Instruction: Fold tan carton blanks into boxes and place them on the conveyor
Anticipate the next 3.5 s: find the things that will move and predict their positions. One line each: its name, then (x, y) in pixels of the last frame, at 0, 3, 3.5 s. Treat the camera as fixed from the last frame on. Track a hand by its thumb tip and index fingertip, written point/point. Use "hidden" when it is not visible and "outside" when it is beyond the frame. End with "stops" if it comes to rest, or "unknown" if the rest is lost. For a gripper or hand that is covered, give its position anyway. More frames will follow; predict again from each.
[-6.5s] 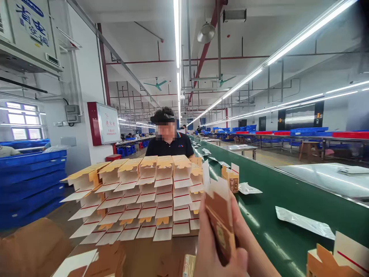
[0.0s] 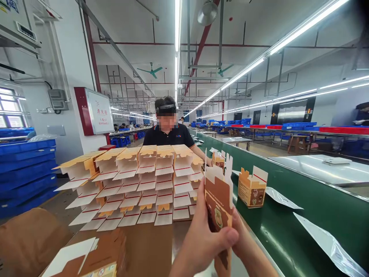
left hand: (235, 234)/(211, 182) (246, 233)/(218, 183) (220, 217)/(204, 183)

